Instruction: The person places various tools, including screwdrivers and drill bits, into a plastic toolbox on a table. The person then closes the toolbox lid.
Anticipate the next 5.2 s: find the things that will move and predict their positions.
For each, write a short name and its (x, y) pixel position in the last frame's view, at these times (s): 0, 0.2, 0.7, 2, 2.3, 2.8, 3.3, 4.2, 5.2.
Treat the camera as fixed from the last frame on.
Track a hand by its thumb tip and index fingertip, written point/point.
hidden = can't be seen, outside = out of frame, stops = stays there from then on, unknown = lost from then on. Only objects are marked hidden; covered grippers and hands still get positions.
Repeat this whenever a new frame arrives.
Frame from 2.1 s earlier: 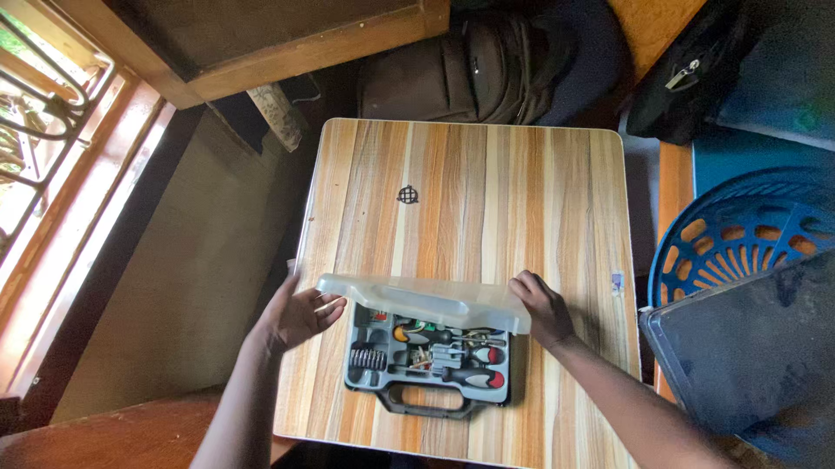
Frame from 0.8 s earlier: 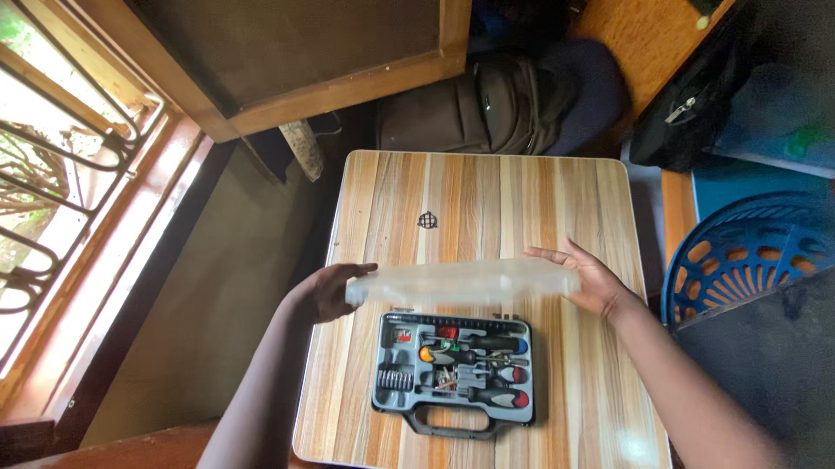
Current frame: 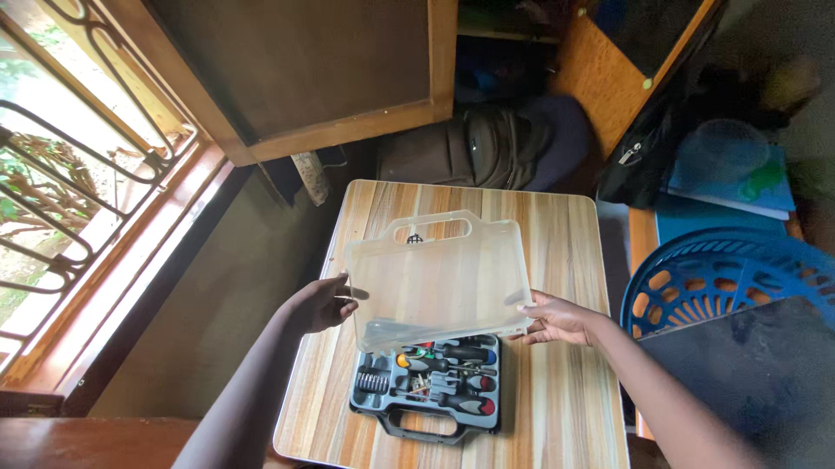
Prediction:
translucent plastic toolbox lid: (438, 283) (440, 282) (448, 292) (437, 292) (433, 294) (429, 293) (439, 294) (441, 303) (447, 308)
left hand: (344, 272)/(360, 293) (340, 269)/(361, 298) (356, 292)/(365, 308) (356, 281)/(368, 284) (355, 287)/(365, 287) (352, 290)/(362, 292) (363, 282)/(372, 285) (363, 293)/(370, 289) (378, 322)/(376, 298)
right hand: (519, 307)/(510, 298) (523, 313)/(515, 301) (536, 330)/(527, 317) (506, 330)/(507, 324) (499, 327)/(498, 318) (493, 323)/(490, 314) (503, 331)/(502, 322) (508, 337)/(505, 330) (510, 346)/(507, 338)

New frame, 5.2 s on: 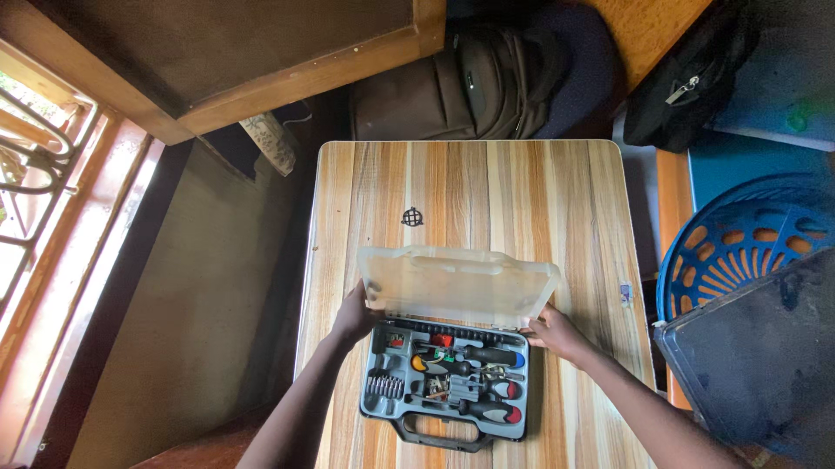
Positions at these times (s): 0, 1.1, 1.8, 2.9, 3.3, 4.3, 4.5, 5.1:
translucent plastic toolbox lid: (457, 287) (468, 279) (444, 269) (446, 277) (449, 280) (452, 279) stops
left hand: (383, 313)/(376, 286) (381, 316)/(380, 312) (362, 326)/(362, 309) (362, 321)/(362, 314) (362, 319)/(362, 313) (363, 320)/(364, 314) (362, 321)/(364, 313) (478, 353)/(480, 334)
right hand: (527, 320)/(523, 309) (533, 324)/(536, 308) (519, 301)/(518, 280) (524, 310)/(520, 295) (523, 313)/(520, 307) (522, 323)/(516, 310) stops

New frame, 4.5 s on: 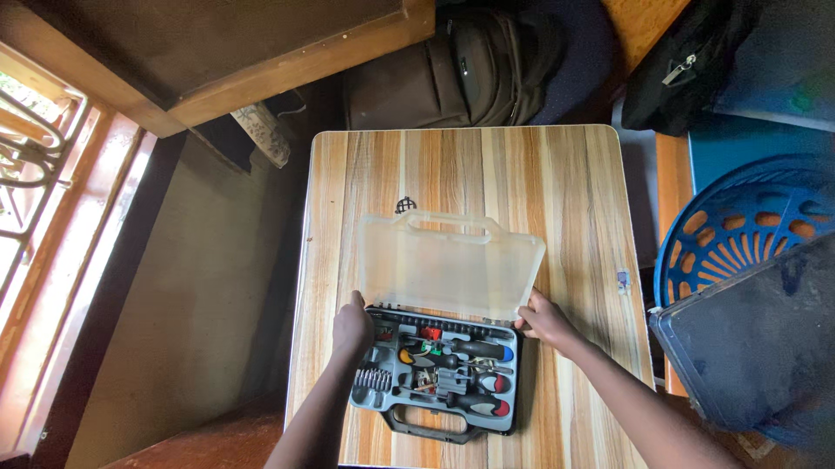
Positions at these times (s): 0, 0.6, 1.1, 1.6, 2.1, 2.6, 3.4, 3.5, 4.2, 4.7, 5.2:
translucent plastic toolbox lid: (446, 267) (451, 269) (455, 266) (450, 263) (452, 265) (453, 264) (461, 264) (461, 263) (450, 261) (452, 270) (453, 287)
left hand: (357, 310)/(359, 303) (472, 341)/(474, 321) (477, 335)/(482, 326) (475, 337)/(480, 324) (476, 338)/(481, 326) (475, 341)/(481, 329) (378, 310)/(375, 302) (375, 312)/(375, 301) (369, 304)/(364, 305) (368, 298)/(378, 297) (362, 279)/(374, 294)
right hand: (519, 311)/(514, 299) (519, 312)/(519, 299) (518, 318)/(515, 308) (521, 309)/(517, 309) (518, 313)/(520, 313) (519, 313)/(522, 313) (527, 307)/(524, 307) (528, 308)/(524, 309) (523, 294)/(518, 296) (530, 307)/(537, 314) (539, 299)/(543, 317)

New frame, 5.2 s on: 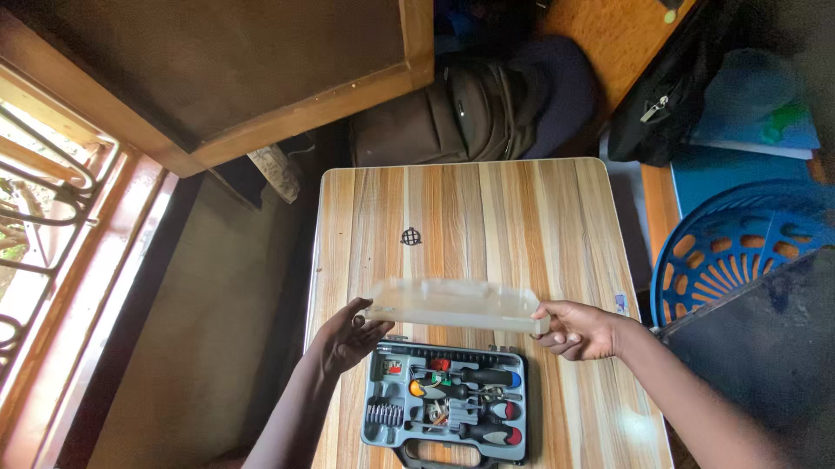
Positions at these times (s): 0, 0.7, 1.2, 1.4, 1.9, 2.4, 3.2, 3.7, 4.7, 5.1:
translucent plastic toolbox lid: (453, 306) (459, 311) (466, 317) (459, 365) (461, 396) (474, 395) (474, 319) (437, 276) (448, 288) (450, 293)
left hand: (365, 301)/(377, 315) (378, 288)/(359, 289) (379, 298)/(379, 293) (373, 310)/(372, 313) (382, 335)/(375, 343) (384, 345)/(384, 347) (378, 314)/(383, 318) (358, 298)/(366, 300) (382, 297)/(388, 288) (381, 301)/(382, 288)
right hand: (535, 316)/(540, 333) (549, 308)/(563, 328) (569, 278)/(589, 323) (552, 279)/(536, 310) (526, 329)/(528, 340) (541, 319)/(544, 328) (547, 285)/(544, 288) (503, 310)/(502, 299) (506, 280)/(507, 277) (509, 284)/(510, 278)

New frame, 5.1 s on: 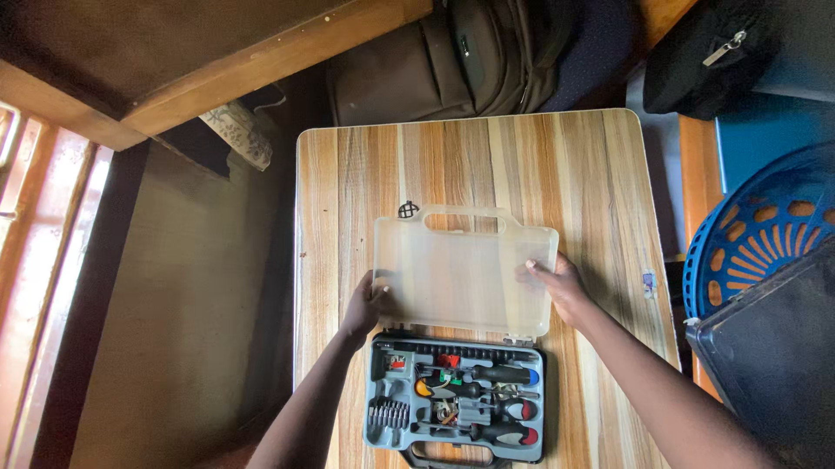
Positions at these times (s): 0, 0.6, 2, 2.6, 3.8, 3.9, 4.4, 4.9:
translucent plastic toolbox lid: (462, 275) (459, 297) (453, 313) (446, 305) (443, 311) (444, 315) (445, 312) (447, 302)
gray toolbox base with tools: (455, 396) (459, 421) stops
left hand: (386, 287)/(385, 271) (385, 345)/(387, 317) (378, 355)/(378, 336) (374, 353)/(373, 340) (371, 355)/(368, 343) (371, 357)/(372, 343) (370, 353)/(365, 340) (373, 365)/(367, 360)
right hand: (528, 264)/(528, 257) (526, 282)/(521, 279) (525, 306)/(529, 300) (520, 325)/(516, 312) (517, 325)/(520, 313) (520, 326)/(525, 318) stops

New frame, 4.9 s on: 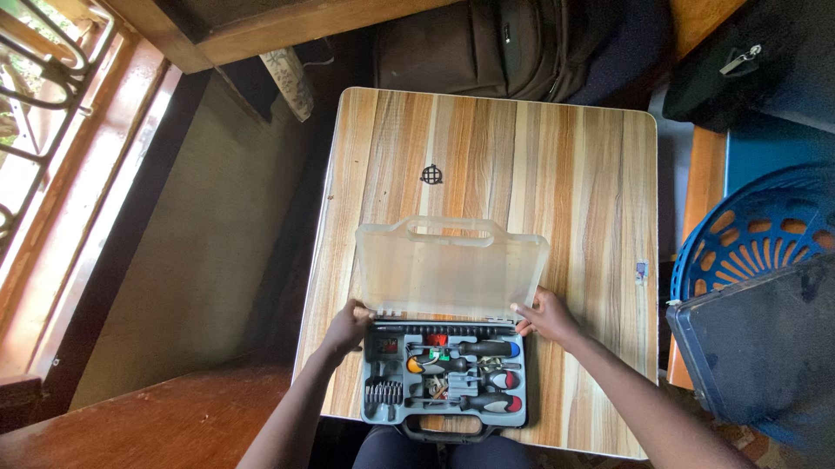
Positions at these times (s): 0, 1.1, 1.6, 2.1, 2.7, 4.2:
translucent plastic toolbox lid: (449, 270) (454, 238) (454, 298) (447, 322) (449, 324) (471, 313)
gray toolbox base with tools: (445, 373) (441, 329) (441, 329) (441, 329) (449, 329) (472, 317)
left hand: (372, 314)/(367, 311) (346, 245)/(353, 242) (372, 272)/(367, 265) (374, 291)/(364, 275) (374, 316)/(362, 294) (396, 308)/(384, 286)
right hand: (514, 306)/(516, 297) (518, 264)/(521, 263) (518, 294)/(512, 264) (509, 297)/(517, 280) (506, 318)/(529, 268) (538, 296)/(553, 285)

